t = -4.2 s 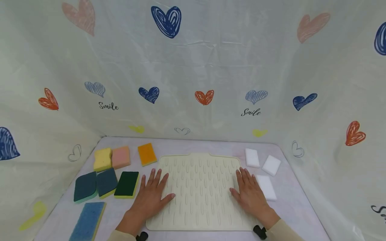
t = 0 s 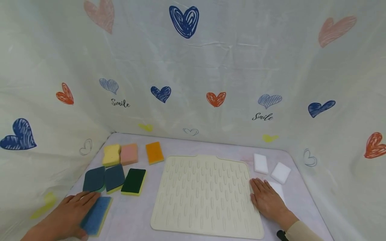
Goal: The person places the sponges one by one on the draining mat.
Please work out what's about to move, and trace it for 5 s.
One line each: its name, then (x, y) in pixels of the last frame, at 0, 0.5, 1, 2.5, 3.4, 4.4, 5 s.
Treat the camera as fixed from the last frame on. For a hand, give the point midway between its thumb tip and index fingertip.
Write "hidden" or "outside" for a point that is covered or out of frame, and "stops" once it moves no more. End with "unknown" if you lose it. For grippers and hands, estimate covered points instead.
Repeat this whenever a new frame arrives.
light blue and yellow sponge: (95, 216) (115, 199) (135, 183) (176, 171) stops

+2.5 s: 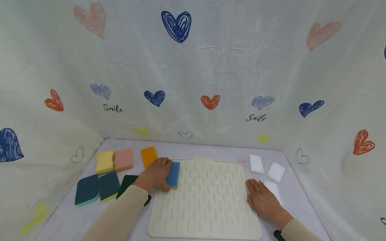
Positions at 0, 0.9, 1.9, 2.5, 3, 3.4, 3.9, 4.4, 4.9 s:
dark green and yellow sponge: (127, 184) (127, 184) (127, 184) (127, 184) (127, 184) (130, 189) (131, 189) (141, 179) (161, 171)
left hand: (168, 176) (168, 176) (167, 171) (132, 177) (128, 187) (128, 190) (127, 191) (135, 180) (155, 173)

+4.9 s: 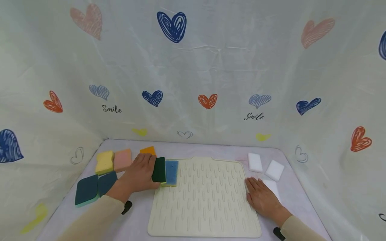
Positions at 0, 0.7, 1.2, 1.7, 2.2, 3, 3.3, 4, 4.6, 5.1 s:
dark green and yellow sponge: (158, 170) (184, 169) (188, 172) stops
left hand: (154, 172) (181, 170) (185, 172) (186, 173) (187, 174) (186, 174) (186, 174) (185, 174) (176, 168) (133, 174)

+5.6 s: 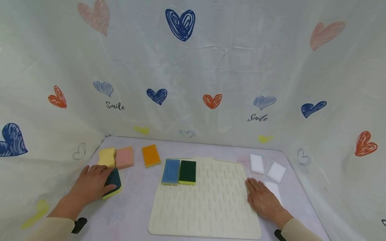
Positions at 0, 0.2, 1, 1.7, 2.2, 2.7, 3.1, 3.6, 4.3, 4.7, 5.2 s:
dark blue and yellow sponge: (113, 182) (113, 182) (111, 183) (118, 177) (134, 167) (158, 160) (181, 161) (200, 165) (207, 170) stops
left hand: (109, 180) (105, 183) (103, 187) (111, 180) (127, 170) (153, 162) (176, 163) (197, 166) (205, 171) stops

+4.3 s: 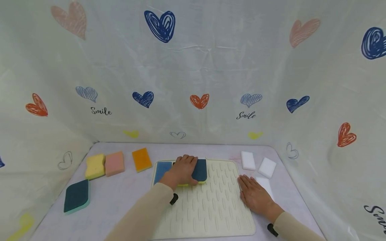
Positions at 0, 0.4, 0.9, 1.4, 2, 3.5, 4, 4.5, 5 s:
left hand: (196, 172) (195, 174) (195, 174) (195, 174) (196, 174) (140, 169) (91, 185) (72, 197) (69, 198)

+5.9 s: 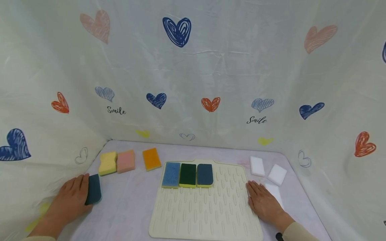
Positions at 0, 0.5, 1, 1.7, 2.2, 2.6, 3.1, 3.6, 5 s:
dark teal and mint sponge: (92, 189) (103, 181) (125, 173) (158, 162) (188, 159) (204, 161) (219, 166) (225, 171) (224, 175)
left hand: (85, 194) (95, 185) (117, 175) (152, 164) (183, 161) (200, 162) (216, 168) (222, 173) (222, 176)

